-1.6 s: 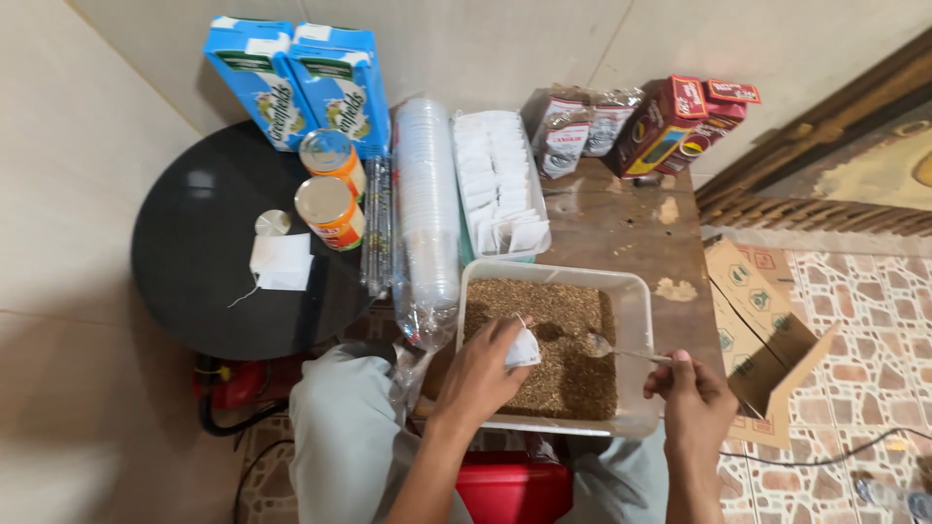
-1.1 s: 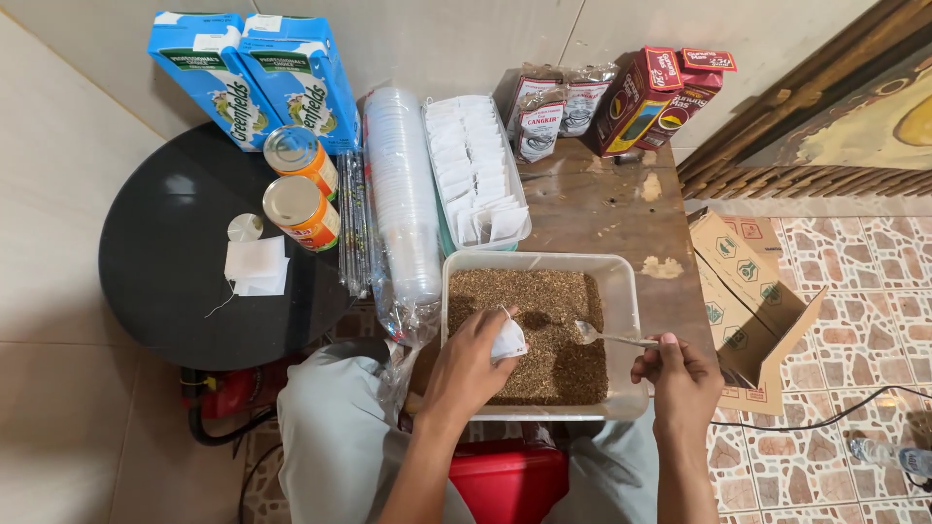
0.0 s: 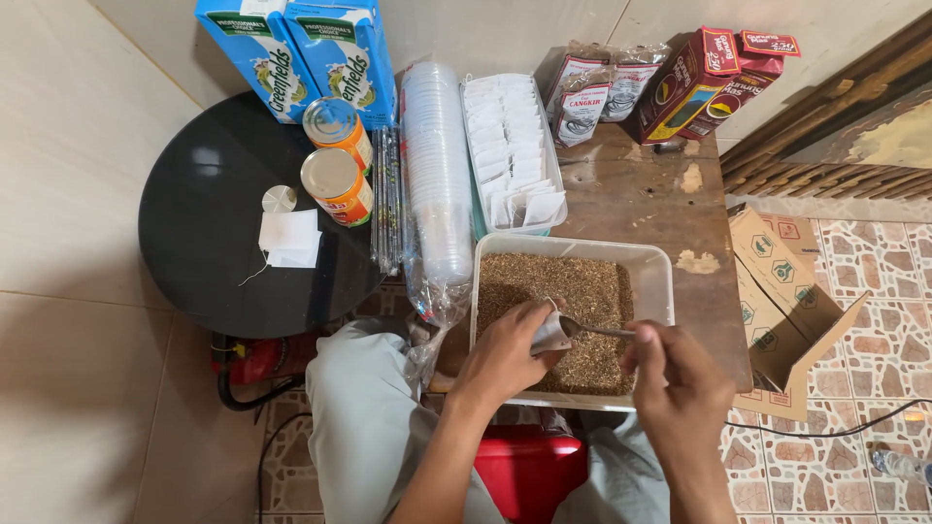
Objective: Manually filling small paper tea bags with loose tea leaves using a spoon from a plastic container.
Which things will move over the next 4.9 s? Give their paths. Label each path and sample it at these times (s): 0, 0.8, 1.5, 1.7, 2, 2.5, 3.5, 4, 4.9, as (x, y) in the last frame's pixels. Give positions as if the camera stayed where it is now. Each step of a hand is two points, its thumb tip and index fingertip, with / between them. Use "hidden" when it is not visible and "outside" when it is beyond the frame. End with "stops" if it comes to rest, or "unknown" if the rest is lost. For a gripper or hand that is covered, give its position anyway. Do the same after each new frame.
metal spoon: (594, 330) (645, 358) hidden hidden hidden hidden hidden hidden hidden
white paper tea bag: (549, 333) (542, 322) (542, 320) (544, 319) (562, 310) (569, 322) (561, 332) (562, 320) (561, 329)
left hand: (559, 350)/(562, 303) (564, 340)/(553, 295) (555, 332)/(548, 286) (557, 330)/(548, 288) (572, 338)/(562, 293) (557, 322)/(548, 316) (553, 318)/(550, 313) (553, 315)/(546, 309) (557, 321)/(549, 320)
right hand: (644, 335)/(626, 333) (695, 362)/(685, 356) (587, 348)/(600, 332) (559, 337)/(570, 325) (582, 324)/(587, 321) (586, 335)/(585, 325) (587, 319)/(584, 313) (556, 340)/(566, 313) (575, 327)/(579, 313)

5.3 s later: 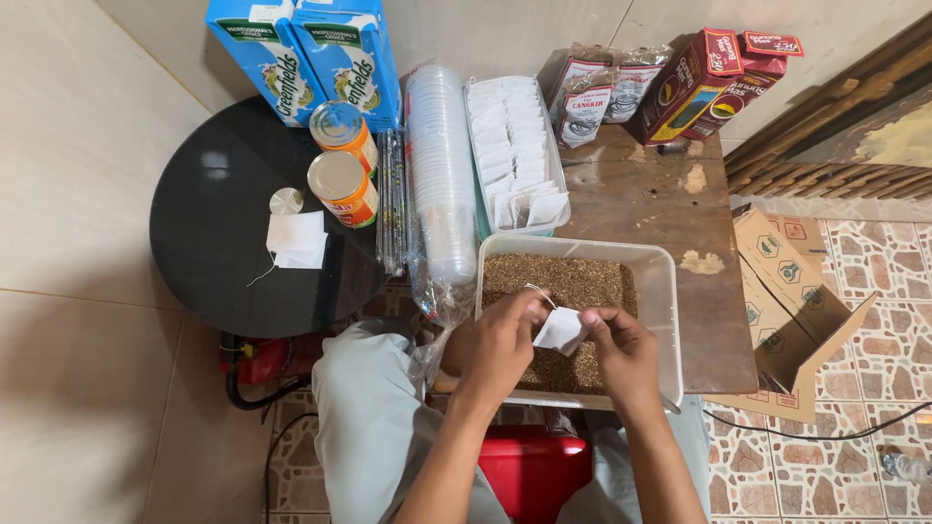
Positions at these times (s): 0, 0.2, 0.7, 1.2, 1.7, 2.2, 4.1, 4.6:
white paper tea bag: (559, 329) (571, 320) (617, 283) (553, 206) stops
left hand: (532, 311)/(547, 294) (527, 313)/(545, 301) (544, 310)/(555, 295) (541, 318)/(563, 290) (539, 309)/(559, 282) (542, 309)/(561, 282) (323, 255)/(328, 240) (326, 235)/(316, 234)
right hand: (586, 312)/(578, 312) (604, 309)/(596, 308) (642, 273)/(643, 272) (586, 195)/(575, 191) (579, 203)/(569, 198) (569, 212)/(567, 193) (678, 382)/(682, 388) (688, 410)/(666, 396)

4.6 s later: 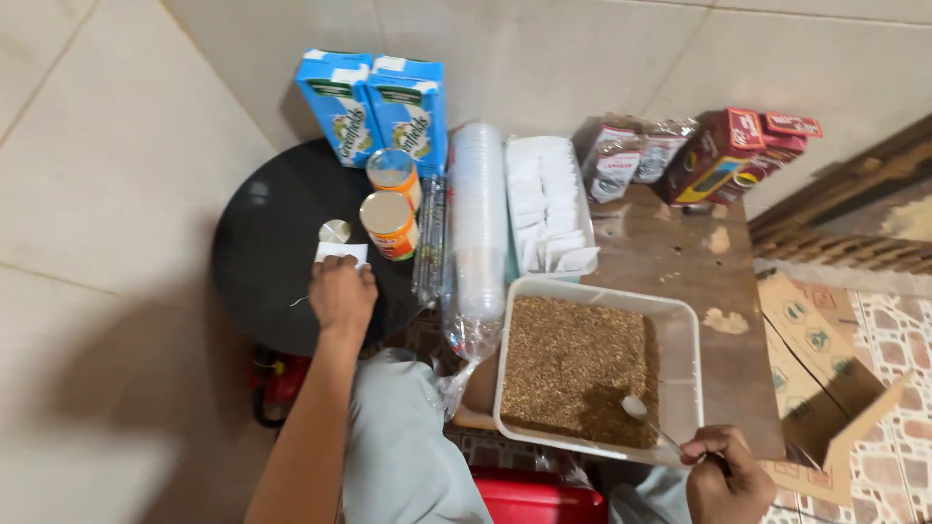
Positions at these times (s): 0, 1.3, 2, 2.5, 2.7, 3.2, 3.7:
white paper tea bag: (342, 253) (299, 220) (426, 283) (598, 387) (592, 405) (592, 421) (601, 408)
left hand: (364, 267)/(354, 266) (287, 231)/(295, 230) (415, 309)/(409, 304) (574, 401)/(569, 390) (586, 405)/(572, 357) (595, 414)/(595, 402) (604, 422)/(590, 402)
right hand: (706, 473)/(685, 455) (704, 460)/(692, 459) (654, 457)/(652, 423) (619, 414)/(612, 402) (613, 420)/(611, 415) (612, 420)/(611, 413) (627, 417)/(628, 397)

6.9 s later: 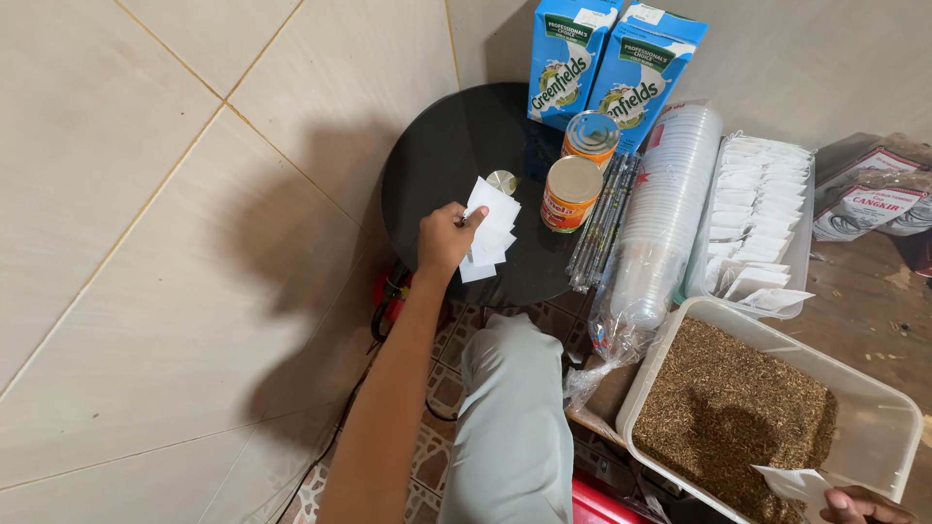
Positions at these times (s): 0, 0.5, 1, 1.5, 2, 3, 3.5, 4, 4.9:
white paper tea bag: hidden (793, 489) (793, 490) (792, 489) (794, 491) (791, 490) (762, 484) (766, 475) (762, 485)
stack of empty white tea bags: (491, 211) (483, 198) (474, 189) (465, 191) (504, 209) (502, 237) (511, 232) stops
left hand: (480, 212)/(468, 221) (475, 198)/(478, 212) (466, 188)/(478, 201) (470, 201)/(480, 208) (490, 208)/(481, 224) (481, 237)/(462, 245) (693, 426)/(719, 385) (769, 484)/(792, 469) (754, 483)/(769, 470)

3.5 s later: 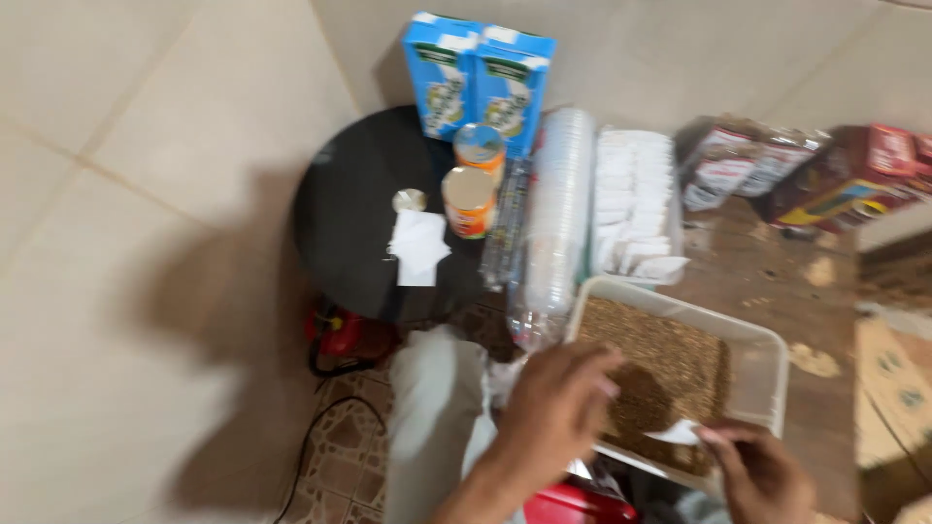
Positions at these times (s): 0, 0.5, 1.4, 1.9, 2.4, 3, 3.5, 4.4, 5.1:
metal spoon: hidden hidden hidden hidden hidden (705, 450) (713, 427) (688, 376) (689, 378)
white paper tea bag: (677, 432) (671, 422) (669, 433) (663, 423) (669, 430) (640, 393) (636, 383) (626, 333) (629, 336)
left hand: (590, 390)/(604, 349) (671, 429)/(686, 411) (662, 433)/(671, 417) (660, 427)/(653, 414) (649, 424)/(672, 421) (634, 393)/(642, 385) (630, 388)/(638, 376) (625, 340)/(625, 333) (621, 344)/(625, 337)
right hand: (708, 432)/(714, 437) (679, 434)/(681, 428) (682, 442)/(691, 426) (679, 450)/(684, 429) (682, 443)/(676, 436) (718, 475)/(728, 487) (730, 435)/(732, 428) (726, 379)/(719, 379) (726, 377)/(720, 387)

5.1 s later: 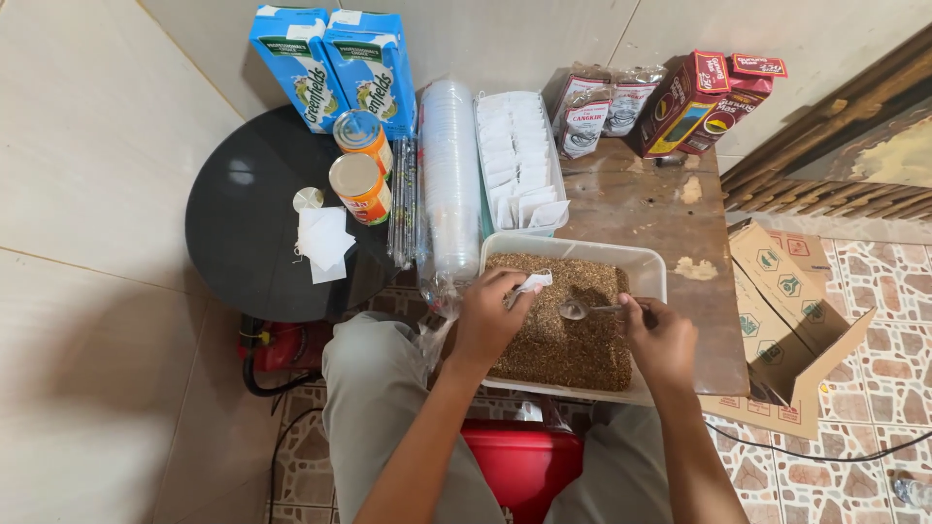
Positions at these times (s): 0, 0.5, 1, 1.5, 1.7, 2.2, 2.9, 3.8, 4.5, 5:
metal spoon: (597, 309) (585, 312) (599, 311) (623, 313) (625, 317) (624, 321) (608, 338) (604, 353) hidden hidden
white paper tea bag: (534, 282) (534, 290) (537, 297) (540, 295) (553, 306) (549, 311) (540, 318) (545, 322) (555, 324) (558, 325)
left hand: (529, 291)/(531, 284) (527, 300)/(530, 292) (533, 308)/(535, 299) (539, 304)/(539, 290) (549, 311)/(548, 296) (553, 320)/(548, 302) (564, 334)/(546, 308) (579, 346)/(551, 306) (554, 324)/(563, 298) (540, 330)/(569, 299)
right hand: (625, 299)/(624, 310) (601, 304)/(596, 319) (643, 307)/(629, 317) (673, 306)/(657, 323) (675, 311)/(657, 326) (670, 317)/(653, 330) (643, 335)/(632, 346) (643, 365)/(648, 367) (555, 350)/(566, 344) (573, 342)/(576, 332)

